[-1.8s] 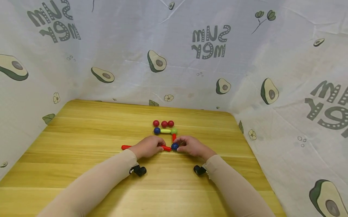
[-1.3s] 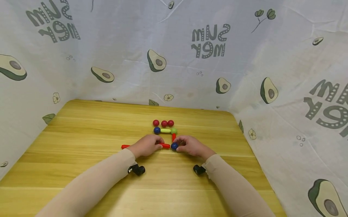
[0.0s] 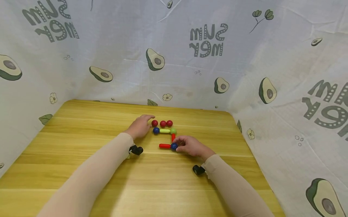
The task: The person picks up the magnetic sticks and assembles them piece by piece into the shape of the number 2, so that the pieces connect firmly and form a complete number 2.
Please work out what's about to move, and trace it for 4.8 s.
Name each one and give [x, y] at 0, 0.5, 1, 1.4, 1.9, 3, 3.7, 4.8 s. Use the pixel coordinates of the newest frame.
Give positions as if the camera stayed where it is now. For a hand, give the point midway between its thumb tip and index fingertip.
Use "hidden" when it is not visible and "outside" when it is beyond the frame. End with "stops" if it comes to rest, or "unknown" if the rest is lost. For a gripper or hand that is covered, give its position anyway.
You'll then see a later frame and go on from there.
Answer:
red magnetic ball: [154, 123] [153, 123] [145, 124] [144, 131] [142, 139] [151, 144] [154, 145] [154, 145]
left hand: [159, 122] [160, 123] [154, 124] [151, 132] [150, 140] [158, 146] [162, 147] [162, 146]

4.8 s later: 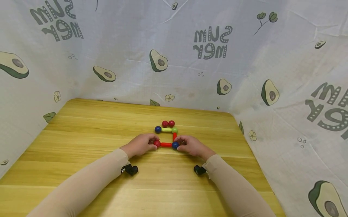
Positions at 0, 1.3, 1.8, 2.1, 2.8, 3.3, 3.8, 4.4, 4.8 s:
red magnetic stick: hidden [130, 147] [134, 143] [138, 143] [145, 149] [152, 151] [154, 152] stops
left hand: [164, 145] [138, 148] [143, 143] [147, 142] [155, 148] [159, 150] [161, 152] stops

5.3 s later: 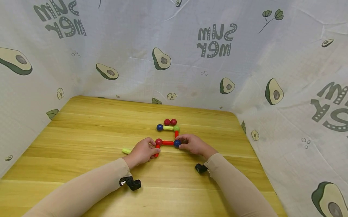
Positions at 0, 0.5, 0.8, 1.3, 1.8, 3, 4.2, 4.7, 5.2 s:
red magnetic stick: [157, 151] [157, 151] [158, 151] [158, 151] [158, 151] [158, 151] [162, 152] [163, 152] [165, 152]
left hand: [164, 150] [164, 150] [164, 150] [164, 150] [165, 150] [163, 151] [167, 151] [166, 145] [162, 126]

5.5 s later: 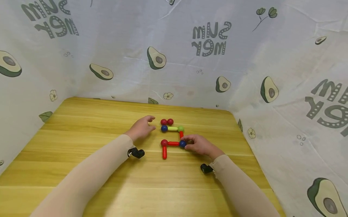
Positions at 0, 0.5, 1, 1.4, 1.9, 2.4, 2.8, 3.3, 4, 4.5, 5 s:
red magnetic ball: [164, 122] [164, 122] [157, 123] [150, 128] [145, 139] [149, 150] [152, 154] [154, 156] [156, 157] [158, 160] [161, 161]
left hand: [161, 123] [170, 123] [165, 124] [158, 130] [154, 140] [158, 152] [161, 156] [163, 157] [164, 160] [166, 163] [168, 164]
right hand: [189, 145] [189, 145] [189, 145] [188, 143] [176, 142] [172, 144] [170, 143] stops

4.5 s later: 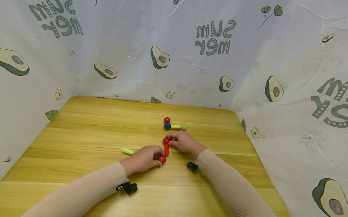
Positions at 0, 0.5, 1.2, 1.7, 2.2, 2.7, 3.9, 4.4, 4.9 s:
red magnetic stick: [166, 150] [166, 150] [166, 150] [166, 150] [166, 150] [166, 150] [164, 150] [163, 149] [161, 145]
yellow-green magnetic stick: [128, 151] [128, 151] [128, 151] [128, 151] [128, 151] [128, 151] hidden [129, 150] [145, 147]
left hand: [169, 162] [171, 163] [173, 162] [173, 162] [173, 162] [173, 162] [144, 154] [136, 153] [150, 151]
right hand: [172, 141] [172, 142] [171, 142] [172, 141] [183, 138] [189, 143] [187, 141] stops

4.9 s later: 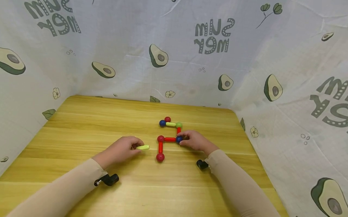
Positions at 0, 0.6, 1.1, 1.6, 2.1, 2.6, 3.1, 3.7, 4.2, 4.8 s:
yellow-green magnetic stick: [142, 147] [166, 155] [168, 157] [167, 158] stops
red magnetic ball: [167, 119] [167, 119] [167, 119] [167, 119] [167, 119] [167, 119] [167, 119] [168, 120] [172, 117] [184, 123]
left hand: [148, 150] [171, 158] [174, 160] [172, 160] stops
right hand: [184, 140] [182, 140] [182, 140] [182, 140] [182, 140] [184, 121] [175, 118] [173, 119] [178, 117] [190, 123]

